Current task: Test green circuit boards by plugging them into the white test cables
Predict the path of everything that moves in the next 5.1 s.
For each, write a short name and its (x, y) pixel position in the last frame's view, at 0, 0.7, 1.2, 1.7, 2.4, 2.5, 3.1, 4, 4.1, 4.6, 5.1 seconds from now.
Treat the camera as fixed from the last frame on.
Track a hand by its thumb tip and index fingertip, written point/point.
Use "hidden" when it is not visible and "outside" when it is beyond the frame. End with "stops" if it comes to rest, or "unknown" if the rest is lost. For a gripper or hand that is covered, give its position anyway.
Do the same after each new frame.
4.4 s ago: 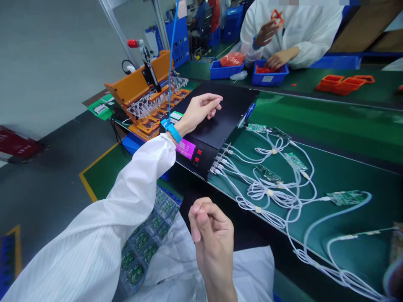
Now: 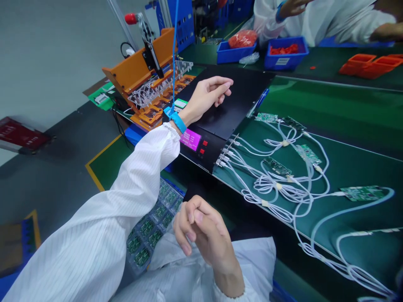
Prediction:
right hand: (195, 209)/(193, 225) (202, 208)/(203, 232) (210, 205)/(207, 207) (215, 217)/(212, 221) (213, 219)/(214, 225) (213, 219)/(215, 226) (213, 221)/(212, 224) (215, 218)/(215, 225) (216, 219)/(215, 224) (217, 219)/(213, 220) (217, 219)/(213, 221)

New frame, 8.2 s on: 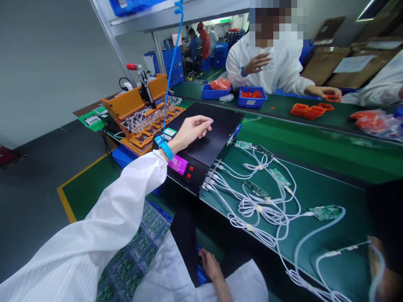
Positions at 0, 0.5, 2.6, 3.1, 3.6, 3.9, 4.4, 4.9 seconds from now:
green circuit board: (256, 190) (256, 190) (256, 190) (256, 188) (275, 187) (275, 197) (265, 203) (276, 205)
white test cable: hidden hidden hidden hidden hidden (277, 231) (278, 219) (302, 216)
left hand: (213, 123)/(213, 123) (211, 123)/(213, 122) (213, 122)/(212, 122) (212, 122)/(212, 122) (250, 166)/(247, 164) (277, 197)/(275, 202) (277, 209)/(272, 220) (302, 211)/(292, 210)

